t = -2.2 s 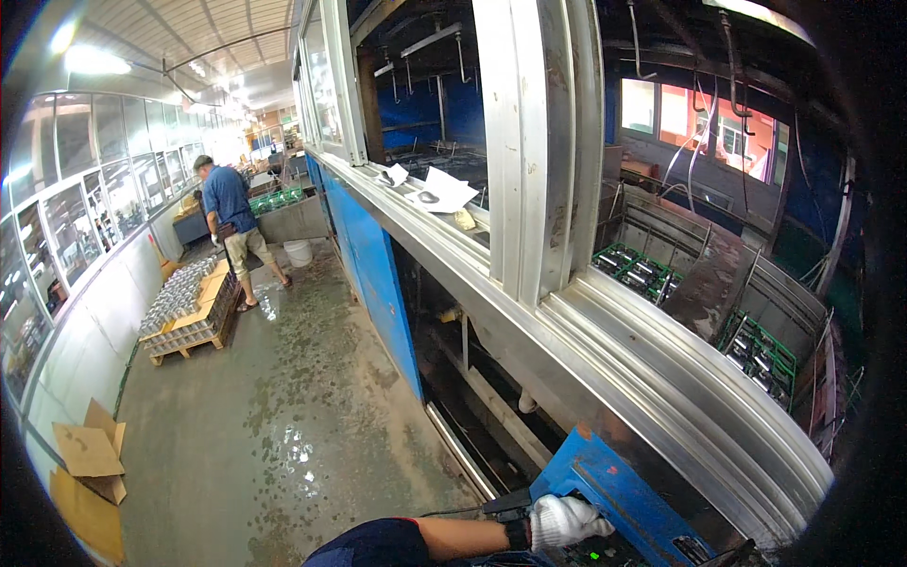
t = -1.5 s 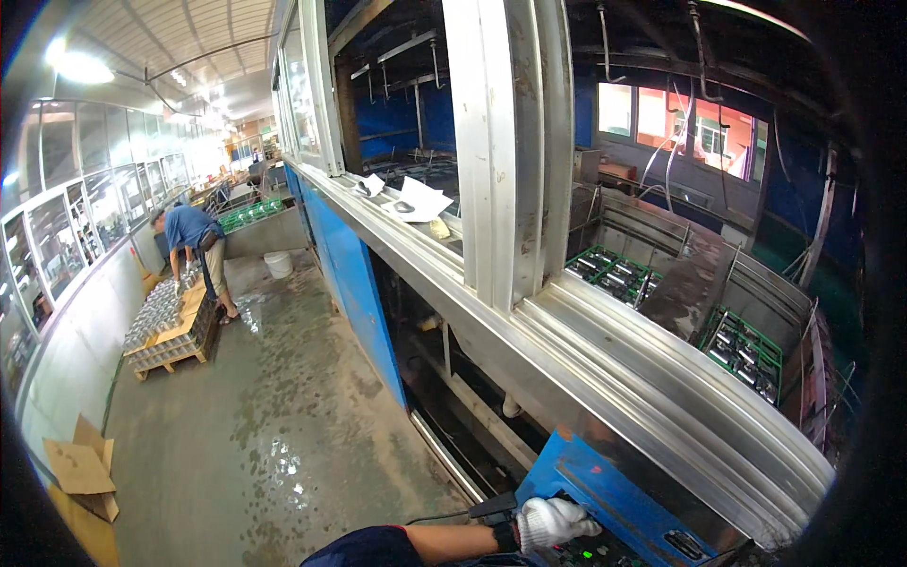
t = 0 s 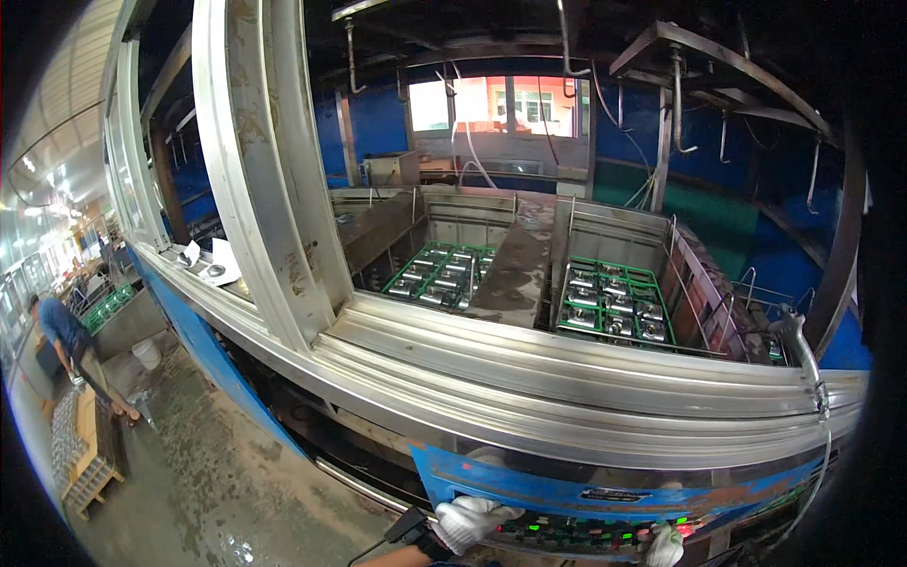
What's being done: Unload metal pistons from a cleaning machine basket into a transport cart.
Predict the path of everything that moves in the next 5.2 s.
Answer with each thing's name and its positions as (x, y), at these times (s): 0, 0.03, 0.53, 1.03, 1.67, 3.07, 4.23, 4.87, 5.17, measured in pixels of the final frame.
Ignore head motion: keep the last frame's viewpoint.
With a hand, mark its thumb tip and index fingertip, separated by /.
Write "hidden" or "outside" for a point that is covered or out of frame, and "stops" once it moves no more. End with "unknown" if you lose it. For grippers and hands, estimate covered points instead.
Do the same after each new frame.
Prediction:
left hand: (521, 513)/(520, 508) (521, 514)/(520, 509) (519, 514)/(515, 511) (520, 513)/(522, 504) (531, 551)/(529, 536) (630, 542)/(647, 528) (660, 480)/(658, 482) (656, 464)/(661, 475) (656, 462)/(662, 471)
right hand: (654, 543)/(662, 533) (655, 543)/(662, 533) (654, 542)/(662, 531) (651, 545)/(658, 539) (657, 533)/(649, 537) (675, 529)/(679, 522) outside outside outside

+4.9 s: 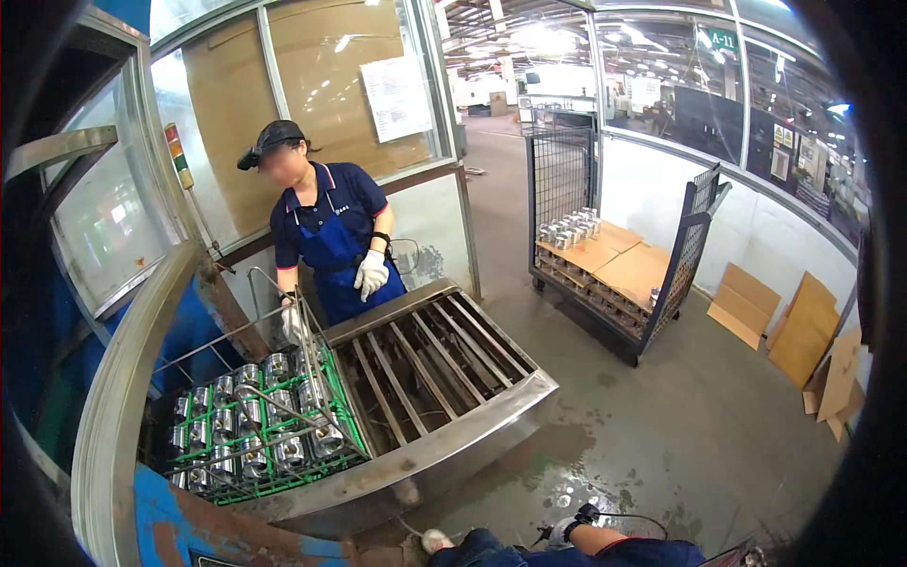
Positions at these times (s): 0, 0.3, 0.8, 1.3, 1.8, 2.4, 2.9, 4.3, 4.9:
metal air blow gun: (546, 533) (537, 519) (549, 523) (542, 525) (537, 547) (458, 515) (359, 445) (194, 442) (202, 444)
right hand: (544, 542)/(552, 538) (535, 534)/(541, 525) (541, 540)/(553, 531) (541, 540)/(551, 538) (540, 560)/(549, 549) (456, 530)/(462, 512) (362, 451)/(365, 441) (207, 456)/(196, 447) (204, 456)/(211, 451)

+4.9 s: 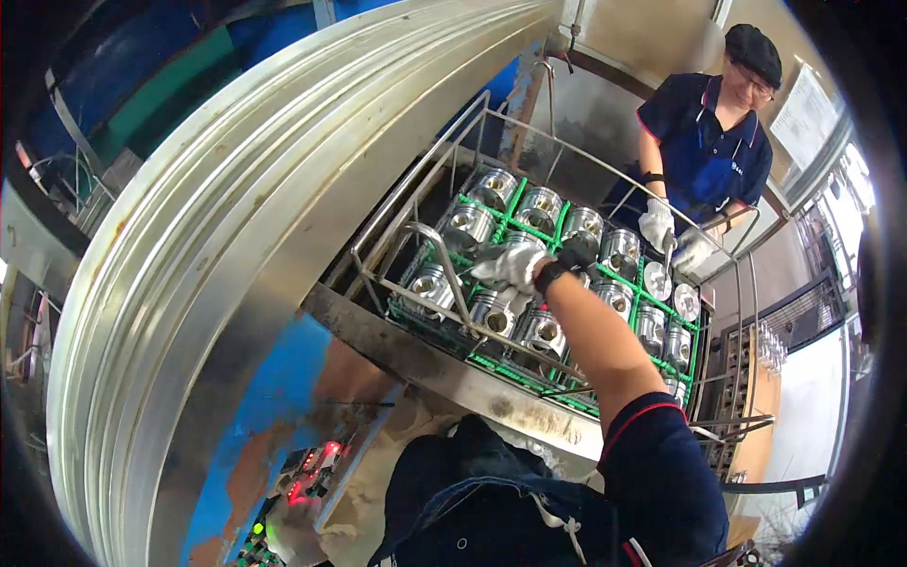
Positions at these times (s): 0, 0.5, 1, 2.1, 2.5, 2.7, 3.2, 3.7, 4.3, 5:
metal air blow gun: (486, 255) (573, 259) (642, 313) hidden hidden (659, 266) (596, 231) (572, 245) (537, 263) (683, 423)
wire basket with green dividers: (553, 283) (553, 283) (553, 283) (553, 283) (565, 297) (568, 298) (573, 295) (558, 291) (563, 292) (567, 303)
left hand: (272, 501)/(285, 499) (269, 492)/(275, 490) (235, 475)/(240, 468) (263, 374)/(264, 367) (379, 207)/(361, 230) (384, 209)/(355, 226) (391, 207)/(365, 225) (390, 210)/(367, 233) (399, 206)/(373, 223) (368, 227)/(358, 212)
right hand: (480, 276)/(486, 269) (571, 284)/(583, 288) (625, 322)/(643, 310) (684, 302)/(696, 304) (663, 298)/(677, 305) (644, 273)/(654, 288) (587, 232)/(591, 244) (506, 210)/(511, 207) (544, 281)/(544, 279) (675, 420)/(666, 436)

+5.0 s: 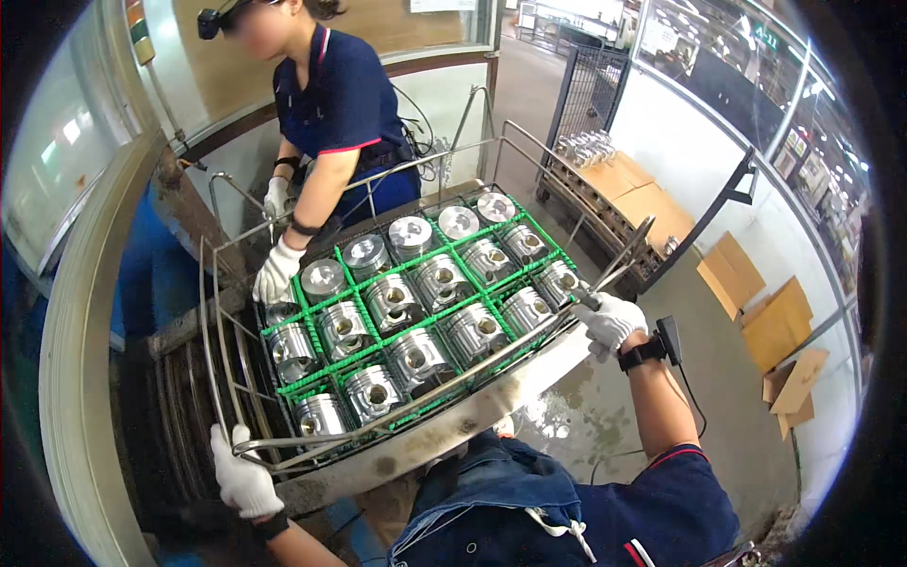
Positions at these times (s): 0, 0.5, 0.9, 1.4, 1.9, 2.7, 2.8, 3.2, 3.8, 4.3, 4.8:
metal air blow gun: (585, 298) (522, 296) (553, 321) stops
silver piston: (475, 332) (475, 332) (477, 327) (472, 350) (471, 332) stops
left hand: (233, 437)/(218, 431) (400, 435)/(391, 434) (480, 332)/(456, 325) (489, 347)/(469, 322) (493, 335)/(486, 320) (427, 352)/(409, 339) (430, 353)/(407, 336) (448, 376)/(414, 341) (438, 359)/(414, 354) (394, 406)/(361, 399) (321, 411)/(311, 411)
right hand: (576, 307)/(584, 319) (553, 331)/(538, 299) (592, 334)/(594, 315) (541, 286)/(544, 263) (544, 298)/(549, 288) (516, 322)/(510, 299) (514, 327)/(507, 302) (521, 331)/(515, 312) (587, 340)/(589, 336) (535, 305)/(526, 292) (540, 298)/(531, 289)

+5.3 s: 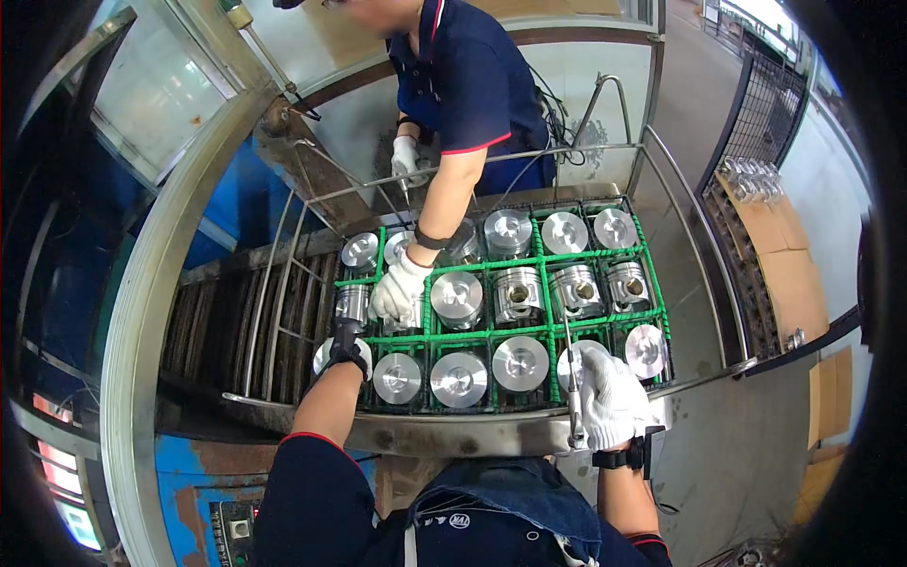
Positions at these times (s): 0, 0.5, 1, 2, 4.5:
left hand: (357, 379)/(349, 368) (493, 319)/(479, 301) (534, 301)/(516, 287) (594, 304)/(602, 266) (458, 301)/(437, 303)
right hand: (589, 376)/(589, 355) (584, 375)/(589, 353) (584, 376)/(588, 358) (584, 387)/(585, 361) (563, 428)/(592, 361)

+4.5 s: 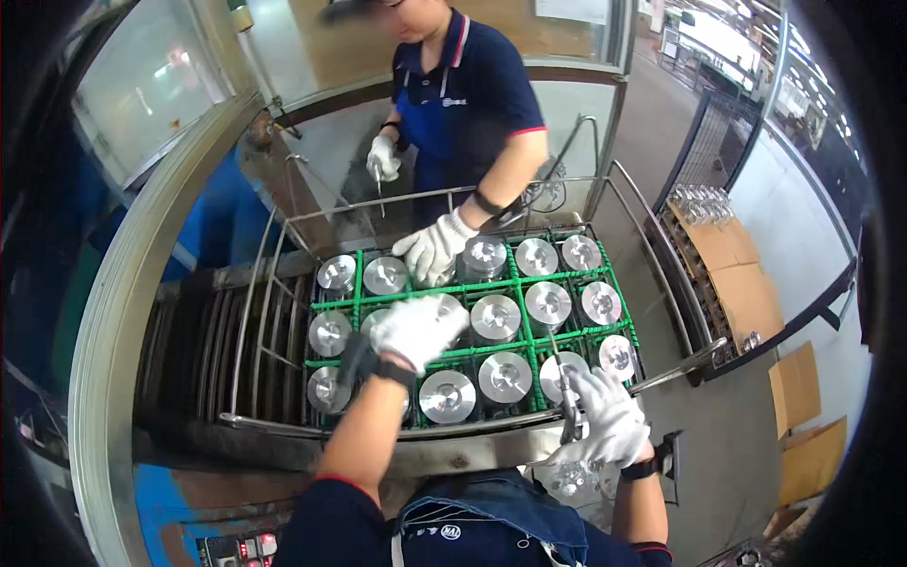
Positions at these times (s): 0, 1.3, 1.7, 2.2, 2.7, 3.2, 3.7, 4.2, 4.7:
metal air blow gun: (570, 408) (336, 320) (473, 288) (490, 272) (412, 285) (351, 351) (602, 392) (643, 427) (635, 454)
wire basket with green dividers: (471, 323) (424, 329) (439, 323) (435, 322) (433, 321) (431, 329) (453, 336) (497, 337) (499, 331)
left hand: (446, 318)/(422, 322) (421, 439)/(416, 432) (411, 431)/(403, 424) (406, 435)/(399, 435) (414, 432)/(410, 431) (428, 430)/(422, 428) (412, 431)/(391, 426) (452, 434)/(425, 415) (607, 354)/(582, 338)
right hand: (560, 427)/(579, 365) (339, 333)/(354, 325) (468, 295)/(474, 276) (495, 282)/(504, 263) (424, 304)/(424, 283) (378, 350)/(377, 344) (600, 409)/(611, 411) (629, 432)/(633, 420) (630, 456)/(624, 446)

